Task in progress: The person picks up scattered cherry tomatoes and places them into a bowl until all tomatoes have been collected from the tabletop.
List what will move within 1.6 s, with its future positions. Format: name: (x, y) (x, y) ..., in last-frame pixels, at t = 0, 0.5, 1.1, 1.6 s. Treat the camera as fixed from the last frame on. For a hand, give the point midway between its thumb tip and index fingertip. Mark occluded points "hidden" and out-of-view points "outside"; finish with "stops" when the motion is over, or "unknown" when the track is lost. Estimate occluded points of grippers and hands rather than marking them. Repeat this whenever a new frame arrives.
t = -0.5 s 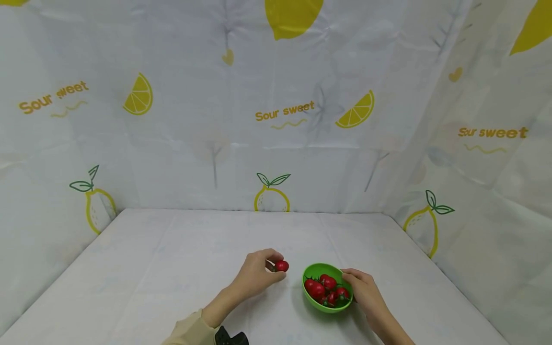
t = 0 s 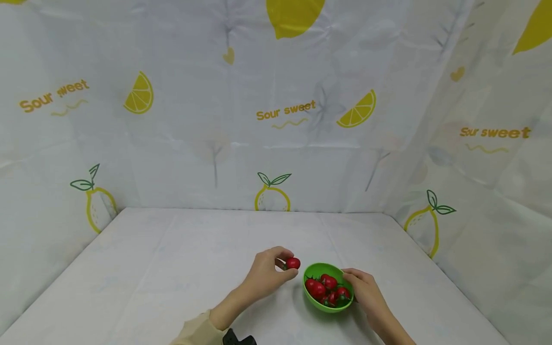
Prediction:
red cherry tomato: (293, 264) (308, 265) (315, 270) (317, 273)
left hand: (302, 266) (318, 267) (321, 270) (315, 269)

